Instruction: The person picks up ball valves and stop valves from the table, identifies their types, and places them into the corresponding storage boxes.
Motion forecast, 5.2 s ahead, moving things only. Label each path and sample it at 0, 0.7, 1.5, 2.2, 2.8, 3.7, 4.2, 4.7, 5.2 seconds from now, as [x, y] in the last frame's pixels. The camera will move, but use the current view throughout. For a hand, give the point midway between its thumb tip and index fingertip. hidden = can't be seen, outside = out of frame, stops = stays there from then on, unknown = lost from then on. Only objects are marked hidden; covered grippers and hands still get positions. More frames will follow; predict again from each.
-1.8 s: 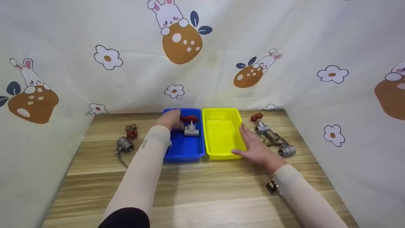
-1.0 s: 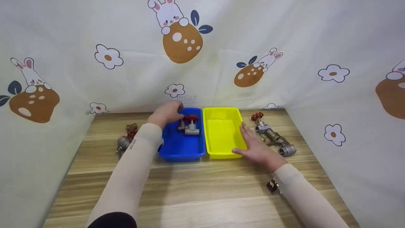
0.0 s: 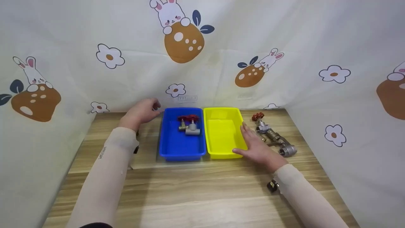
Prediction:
brass stop valve with red handwheel: [133, 131] [133, 131] [133, 131] [134, 128] [135, 128] [137, 129] [139, 129] [142, 125] [148, 120]
left hand: [158, 111] [142, 116] [135, 123] [134, 128] [135, 131] [137, 135] [139, 136] [143, 130] [148, 124]

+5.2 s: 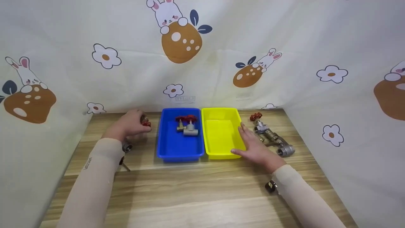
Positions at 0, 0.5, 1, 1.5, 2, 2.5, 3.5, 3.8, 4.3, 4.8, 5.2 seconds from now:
brass stop valve with red handwheel: [145, 121] [152, 119] [157, 118] [163, 119] [170, 118] [176, 118] hidden hidden hidden hidden hidden
left hand: [146, 125] [153, 122] [158, 122] [164, 123] [171, 123] [176, 125] [175, 128] stops

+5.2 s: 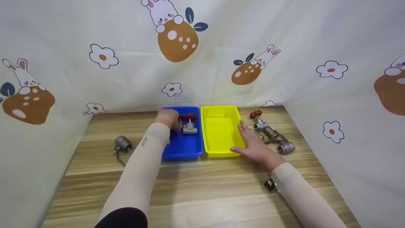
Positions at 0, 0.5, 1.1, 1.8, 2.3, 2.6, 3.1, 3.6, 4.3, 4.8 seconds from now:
left hand: [173, 129] [174, 129] [174, 129] [173, 121] [167, 132] [168, 137] [166, 140] stops

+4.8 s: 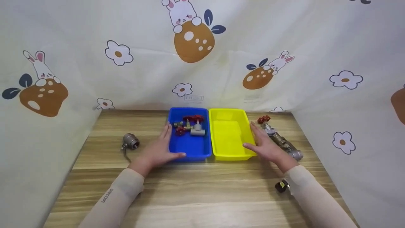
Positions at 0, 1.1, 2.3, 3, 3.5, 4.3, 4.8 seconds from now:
right hand: [245, 135] [263, 121] [262, 127] [262, 128] [262, 129] [257, 129] [255, 129]

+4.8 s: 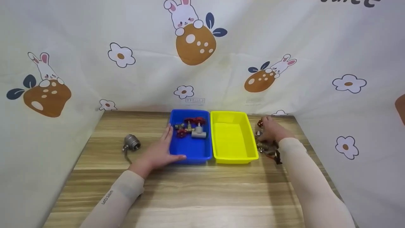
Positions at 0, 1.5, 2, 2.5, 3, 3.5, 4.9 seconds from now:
chrome stop valve with red handwheel: [260, 129] [261, 125] [261, 124] [256, 122] [249, 124] [239, 126] [210, 132]
right hand: [257, 132] [257, 128] [257, 126] [251, 125] [243, 126] [234, 128] [203, 136]

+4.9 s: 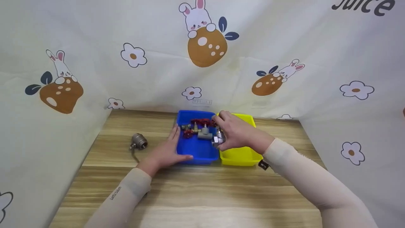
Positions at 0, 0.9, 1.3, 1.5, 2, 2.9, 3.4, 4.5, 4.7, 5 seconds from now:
chrome stop valve with red handwheel: [218, 134] [202, 133] [198, 133] [196, 134] [195, 138] [194, 146] [193, 147] stops
right hand: [211, 137] [196, 136] [192, 136] [191, 138] [191, 140] [189, 148] [187, 149] [184, 147] stops

